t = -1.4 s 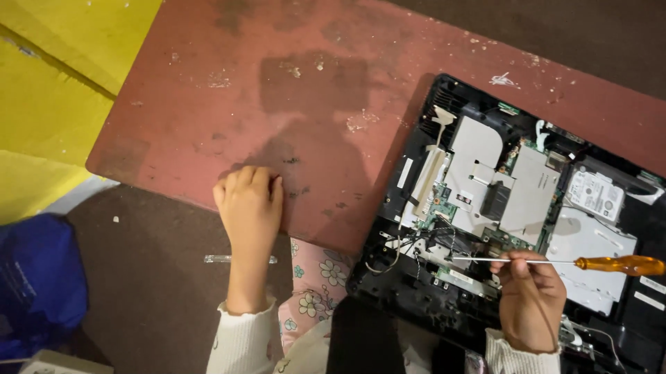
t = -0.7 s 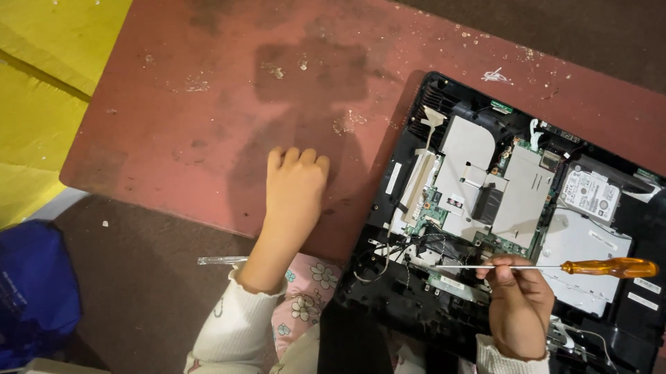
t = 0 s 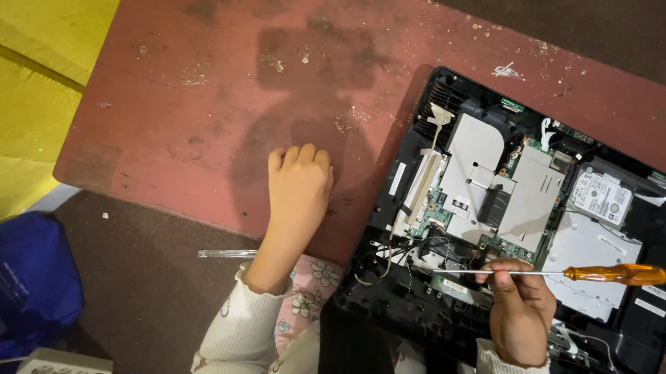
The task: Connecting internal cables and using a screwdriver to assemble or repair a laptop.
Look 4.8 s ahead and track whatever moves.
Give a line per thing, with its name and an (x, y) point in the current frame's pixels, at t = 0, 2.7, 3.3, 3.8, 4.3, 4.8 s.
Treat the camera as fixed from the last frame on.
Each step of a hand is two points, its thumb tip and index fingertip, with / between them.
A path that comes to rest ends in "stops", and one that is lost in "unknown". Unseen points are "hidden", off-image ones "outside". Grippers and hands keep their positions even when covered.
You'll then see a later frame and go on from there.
orange-handled screwdriver: (572, 273) outside (645, 349) (591, 331) (584, 301) (634, 336)
left hand: (327, 168)/(323, 167) outside outside outside outside outside
right hand: (500, 274)/(498, 267) (582, 326)/(579, 322) (581, 345)/(569, 331) (569, 343)/(551, 335) (553, 332)/(546, 331) (544, 327)/(536, 323)

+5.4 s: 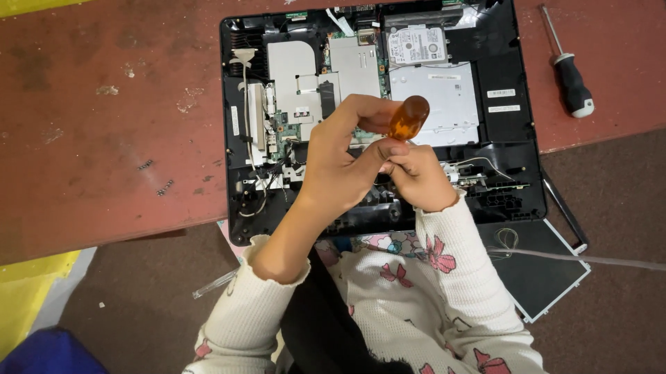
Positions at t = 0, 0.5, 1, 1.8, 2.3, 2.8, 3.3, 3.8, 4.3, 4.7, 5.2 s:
orange-handled screwdriver: (403, 127) (410, 136) (403, 133) (424, 142) (405, 147) (397, 149) (401, 146) (396, 139) (407, 144) (402, 152) (392, 154)
left hand: (404, 147)/(399, 111) (420, 157)/(404, 125) (415, 137)/(397, 142) (420, 156)/(406, 149) (413, 176)/(386, 147) (378, 167)/(381, 152) (387, 147)/(386, 159) (371, 150)/(378, 172) (384, 155)/(382, 167) (381, 164)/(377, 169) (365, 171)/(371, 174)
right hand: (387, 168)/(382, 167) (397, 169)/(381, 162) (384, 164)/(388, 181) (411, 160)/(460, 117) (407, 154)/(429, 116) (420, 146)/(410, 115) (398, 155)/(388, 134) (405, 129)/(372, 140) (411, 116)/(381, 139) (398, 146)/(381, 157) (376, 170)/(371, 174)

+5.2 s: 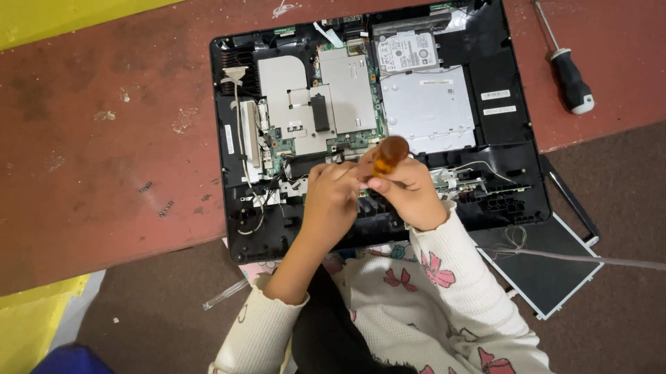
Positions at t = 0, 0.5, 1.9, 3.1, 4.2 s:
orange-handled screwdriver: (385, 163) (401, 156) (396, 154) (395, 146) (408, 141)
left hand: (359, 181)/(365, 184) (372, 183)/(366, 187) (372, 182)/(365, 183) (372, 187)/(364, 188) (367, 194)/(365, 186)
right hand: (369, 180)/(364, 185) (380, 171)/(372, 179) (367, 182)/(374, 179) (373, 177)/(369, 182) (374, 176)/(363, 167)

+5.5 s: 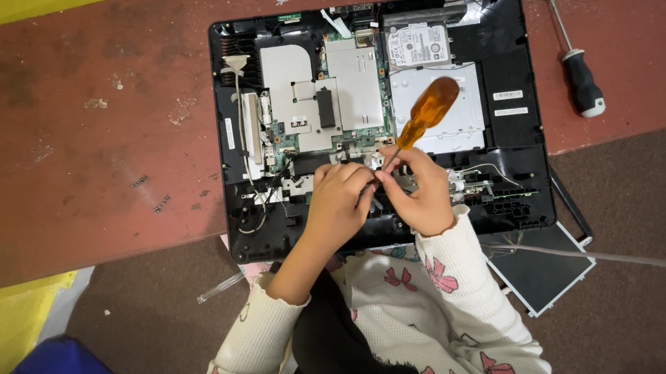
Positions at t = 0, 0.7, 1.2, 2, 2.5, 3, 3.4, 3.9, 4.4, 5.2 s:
orange-handled screwdriver: (411, 133) (403, 143) (383, 133) (410, 137) (377, 136) (404, 141) (404, 152) (431, 145) (426, 148) (415, 143)
right hand: (379, 171)/(383, 150) (381, 175)/(375, 171) (382, 173)/(374, 169) (386, 169)/(376, 174) (373, 180)/(377, 168) (383, 172)/(379, 173) (385, 171)/(376, 179) (389, 173)/(375, 173) (378, 175)/(380, 157) (380, 177)/(374, 165)

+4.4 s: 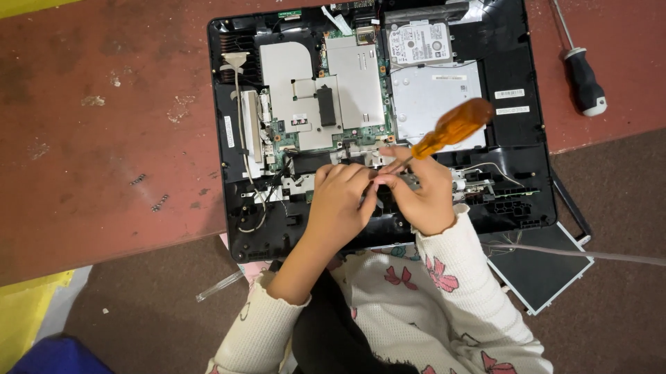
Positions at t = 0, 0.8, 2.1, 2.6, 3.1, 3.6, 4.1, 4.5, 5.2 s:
orange-handled screwdriver: (426, 146) (415, 141) (419, 134) (417, 123) (426, 133) (419, 128) (421, 128) (416, 129) (418, 119)

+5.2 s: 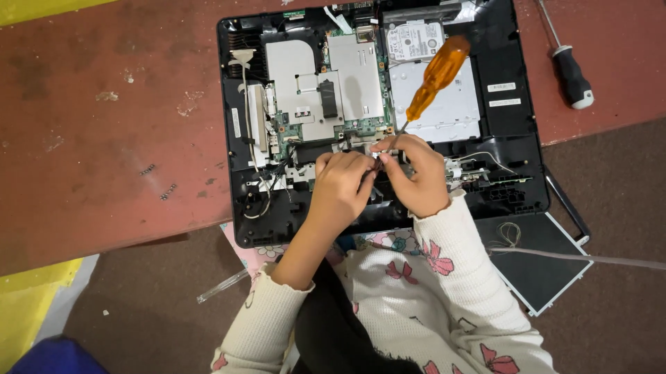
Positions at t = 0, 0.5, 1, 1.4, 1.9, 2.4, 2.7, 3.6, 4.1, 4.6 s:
orange-handled screwdriver: (417, 107) (441, 98) (468, 102) (477, 106) (485, 101) (491, 94) (476, 93) (447, 87) stops
left hand: (373, 174)/(374, 167) (365, 165)/(376, 167) (371, 171)/(376, 166) (375, 174)/(375, 166) (374, 168)/(374, 162) (368, 169)/(368, 164) (322, 172)/(321, 169) (168, 149)/(153, 129) (169, 148)/(156, 126) (167, 149)/(160, 128)
right hand: (381, 155)/(377, 147) (389, 149)/(389, 143) (400, 145)/(402, 140) (405, 143)/(406, 140) (411, 139)/(414, 136) (425, 129)/(430, 128) (416, 130)/(423, 128) (399, 132)/(405, 129) stops

